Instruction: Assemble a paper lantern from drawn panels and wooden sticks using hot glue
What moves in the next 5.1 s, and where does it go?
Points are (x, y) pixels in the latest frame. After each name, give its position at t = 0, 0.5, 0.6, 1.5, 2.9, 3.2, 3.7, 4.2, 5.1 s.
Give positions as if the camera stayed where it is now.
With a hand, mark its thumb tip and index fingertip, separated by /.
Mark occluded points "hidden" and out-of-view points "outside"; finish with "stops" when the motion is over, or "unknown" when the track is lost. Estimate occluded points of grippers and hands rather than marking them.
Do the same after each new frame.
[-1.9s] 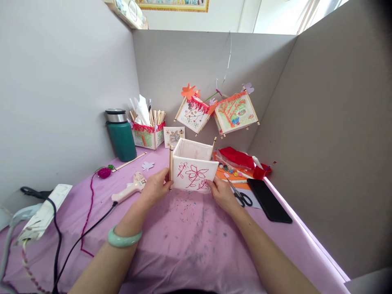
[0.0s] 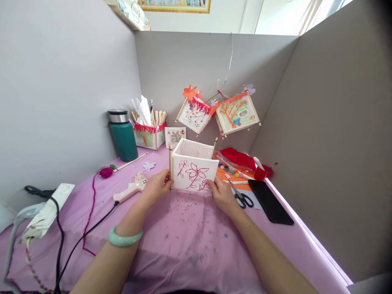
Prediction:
left hand: (171, 181)/(172, 179) (172, 179)/(171, 181) (172, 179)/(171, 181) (173, 178)/(170, 182) (172, 174)/(170, 179) stops
right hand: (209, 180)/(210, 187) (209, 182)/(210, 187) (209, 182)/(210, 188) (208, 181)/(209, 187) (206, 183)/(203, 185) (206, 184)/(204, 188) (206, 184)/(204, 188) (206, 184)/(204, 188) (211, 196)/(206, 195)

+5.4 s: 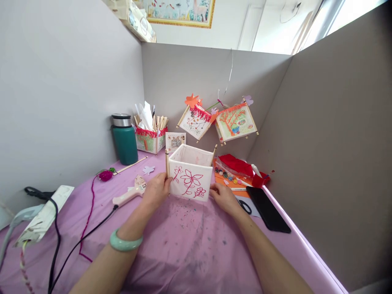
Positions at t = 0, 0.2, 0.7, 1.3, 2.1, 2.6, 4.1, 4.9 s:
paper lantern body with wooden sticks: (190, 156) (191, 156) (187, 153) (197, 155) (202, 162) (200, 162) stops
black-handled scissors: (244, 205) (244, 205) (244, 205) (244, 205) (244, 205) hidden (240, 210) (224, 204)
left hand: (170, 177)/(168, 184) (170, 177)/(168, 183) (170, 177)/(170, 182) (191, 194)/(193, 194) (195, 199)/(200, 197) unknown
right hand: (211, 189)/(209, 191) (212, 178)/(211, 177) (207, 167)/(207, 169) (211, 156)/(211, 157) (217, 172)/(221, 182) (210, 179)/(213, 185) (237, 199)/(235, 194) (219, 194)/(220, 197)

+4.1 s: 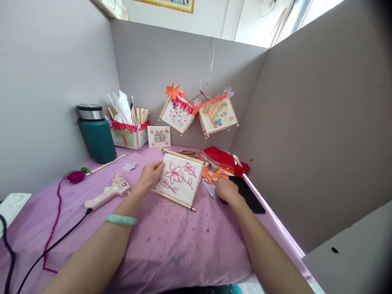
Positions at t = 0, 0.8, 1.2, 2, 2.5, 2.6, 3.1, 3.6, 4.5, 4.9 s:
black-handled scissors: (222, 198) (205, 195) (202, 193) hidden hidden hidden hidden hidden hidden hidden
left hand: (165, 165)/(167, 168) (164, 165)/(167, 169) (165, 165)/(167, 167) (164, 165)/(167, 167) (164, 165)/(167, 166) (164, 165)/(167, 168) (151, 192)/(157, 193) (155, 197)/(161, 196) (160, 193)/(159, 196) (159, 194)/(158, 196)
right hand: (220, 189)/(218, 184) (202, 186)/(203, 189) (198, 183)/(198, 185) (198, 173)/(195, 177) (201, 175)/(199, 186) (192, 189)/(195, 196) (188, 203)/(190, 204) (196, 203)/(199, 206) (200, 201)/(201, 206) (200, 203)/(202, 208)

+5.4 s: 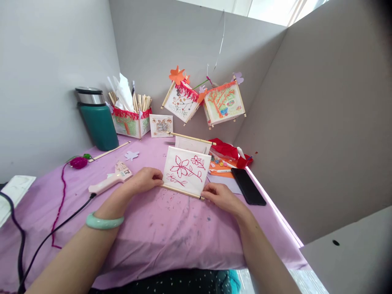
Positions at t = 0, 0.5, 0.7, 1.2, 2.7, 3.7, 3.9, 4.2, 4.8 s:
white panel with red flower drawing: (186, 170) (186, 170) (186, 171) (187, 171) (211, 150) stops
pink hot glue gun: (113, 178) (113, 178) (113, 178) (113, 178) (167, 188) (181, 190) stops
left hand: (162, 182)/(160, 184) (162, 182)/(160, 185) (161, 182)/(161, 185) (144, 168)/(147, 166) (174, 194)/(174, 199) (187, 197)/(179, 202) (186, 198)/(179, 203) (186, 199)/(182, 202) (183, 200)/(177, 203)
right hand: (203, 194)/(204, 199) (200, 197)/(203, 199) (199, 197)/(201, 197) (199, 188)/(202, 194) (211, 175)/(212, 181) stops

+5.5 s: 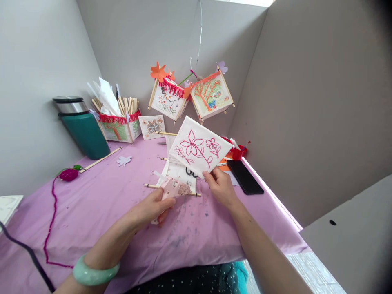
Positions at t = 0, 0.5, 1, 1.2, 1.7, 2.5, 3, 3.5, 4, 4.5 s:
pink hot glue gun: (172, 189) (167, 190) (159, 188) (157, 188) (151, 188) (139, 185) (131, 184) (131, 184) (133, 185) (140, 184)
left hand: (176, 199)/(169, 204) (173, 198)/(163, 204) (169, 197)/(157, 202) (166, 197)/(155, 202) (159, 197)/(149, 201) unknown

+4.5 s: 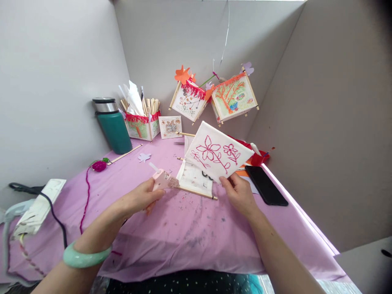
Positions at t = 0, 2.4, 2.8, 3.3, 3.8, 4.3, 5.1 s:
white panel with red flower drawing: (217, 152) (223, 151) (205, 162) (199, 169) (197, 171) stops
pink hot glue gun: (162, 180) hidden (126, 174) (119, 179) stops
right hand: (222, 178)/(224, 182) (224, 179)/(227, 184) (216, 184)/(216, 187) (212, 187)/(212, 191) (212, 187)/(214, 192) (213, 184)/(216, 193) (213, 186)/(218, 195)

